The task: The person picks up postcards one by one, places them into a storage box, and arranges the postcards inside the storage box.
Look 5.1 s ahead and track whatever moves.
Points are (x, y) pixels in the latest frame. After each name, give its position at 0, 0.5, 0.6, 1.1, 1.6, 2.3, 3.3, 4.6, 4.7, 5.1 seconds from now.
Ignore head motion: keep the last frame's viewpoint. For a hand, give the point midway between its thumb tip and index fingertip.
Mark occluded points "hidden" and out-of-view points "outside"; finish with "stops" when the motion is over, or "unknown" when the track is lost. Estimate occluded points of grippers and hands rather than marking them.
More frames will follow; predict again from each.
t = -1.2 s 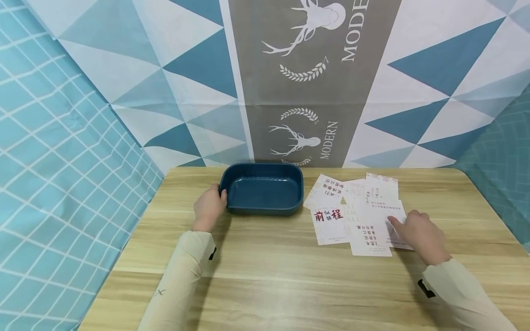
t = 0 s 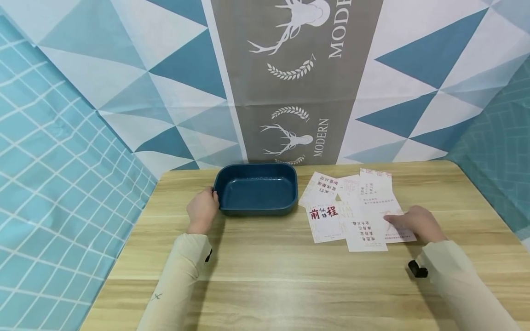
white postcard with gold characters: (387, 219) (388, 218) (389, 218) (386, 212) (374, 209) (356, 200) (319, 186) (301, 184) (300, 185) (295, 185)
right hand: (394, 224) (400, 214) (402, 212) (403, 202) (382, 192) (359, 182) (320, 168) (300, 167) (299, 166) (294, 167)

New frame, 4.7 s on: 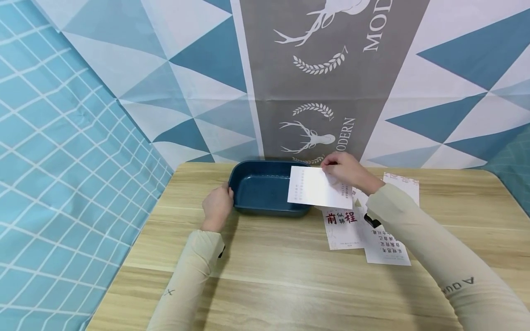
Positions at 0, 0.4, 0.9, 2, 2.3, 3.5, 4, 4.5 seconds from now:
white postcard with gold characters: (320, 188) (314, 187) (307, 187) (292, 186) (289, 185) (279, 187) (279, 191) (279, 193)
right hand: (320, 168) (314, 168) (307, 168) (292, 169) (288, 168) (279, 171) (277, 175) (276, 178)

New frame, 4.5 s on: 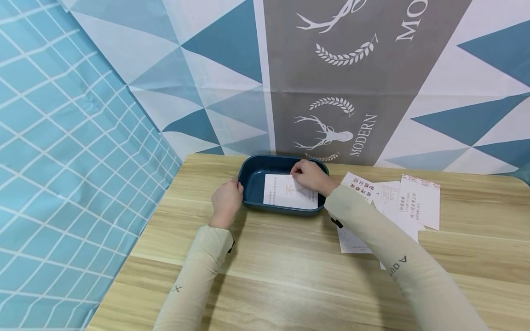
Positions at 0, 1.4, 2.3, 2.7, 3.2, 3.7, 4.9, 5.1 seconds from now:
white postcard with dark red text columns: (383, 264) (383, 264) (383, 264) (383, 264) (383, 264) (383, 264) (383, 264) (425, 252)
right hand: (288, 175) (285, 182) (285, 186) (286, 183) (313, 174) (371, 182) (412, 230) (411, 231)

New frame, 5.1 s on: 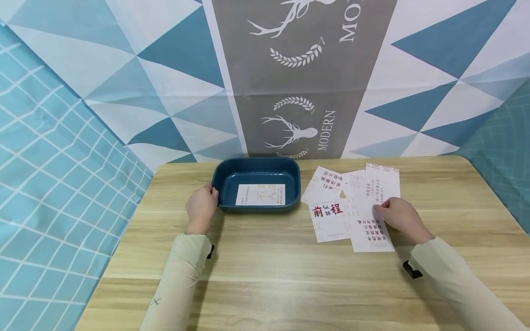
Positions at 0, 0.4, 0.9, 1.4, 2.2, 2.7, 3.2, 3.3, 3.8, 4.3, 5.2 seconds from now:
white postcard with dark red text columns: (369, 226) (369, 226) (372, 226) (379, 224) (386, 216) (379, 205) (371, 203) (369, 202) (357, 197) (343, 192) (322, 186)
right hand: (377, 214) (372, 216) (373, 214) (379, 204) (382, 194) (366, 181) (355, 180) (353, 179) (338, 176) (326, 171) (307, 167)

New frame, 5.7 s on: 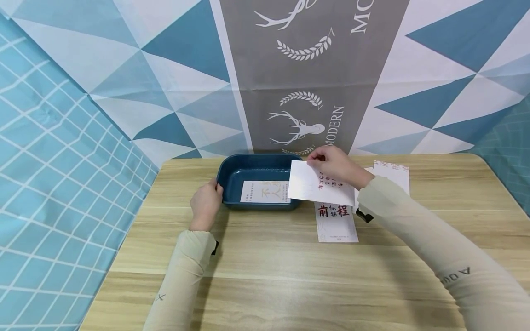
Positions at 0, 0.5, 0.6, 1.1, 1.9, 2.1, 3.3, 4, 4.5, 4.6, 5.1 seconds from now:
white postcard with dark red text columns: (322, 183) (315, 181) (314, 181) (309, 181) (307, 181) (304, 181) (293, 181) (287, 180) (279, 180) (277, 179) (271, 180)
right hand: (305, 162) (299, 161) (298, 161) (293, 162) (289, 163) (287, 163) (275, 163) (269, 162) (262, 162) (260, 162) (255, 163)

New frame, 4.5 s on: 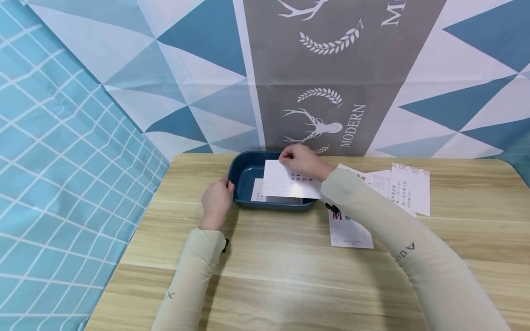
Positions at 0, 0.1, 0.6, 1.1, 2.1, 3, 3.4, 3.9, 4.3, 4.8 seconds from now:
white postcard with dark red text columns: (293, 179) (290, 179) (284, 179) (280, 182) (277, 189) stops
right hand: (275, 161) (274, 160) (268, 161) (265, 164) (264, 175) (263, 177) (265, 178) (268, 181) (274, 181) (284, 176)

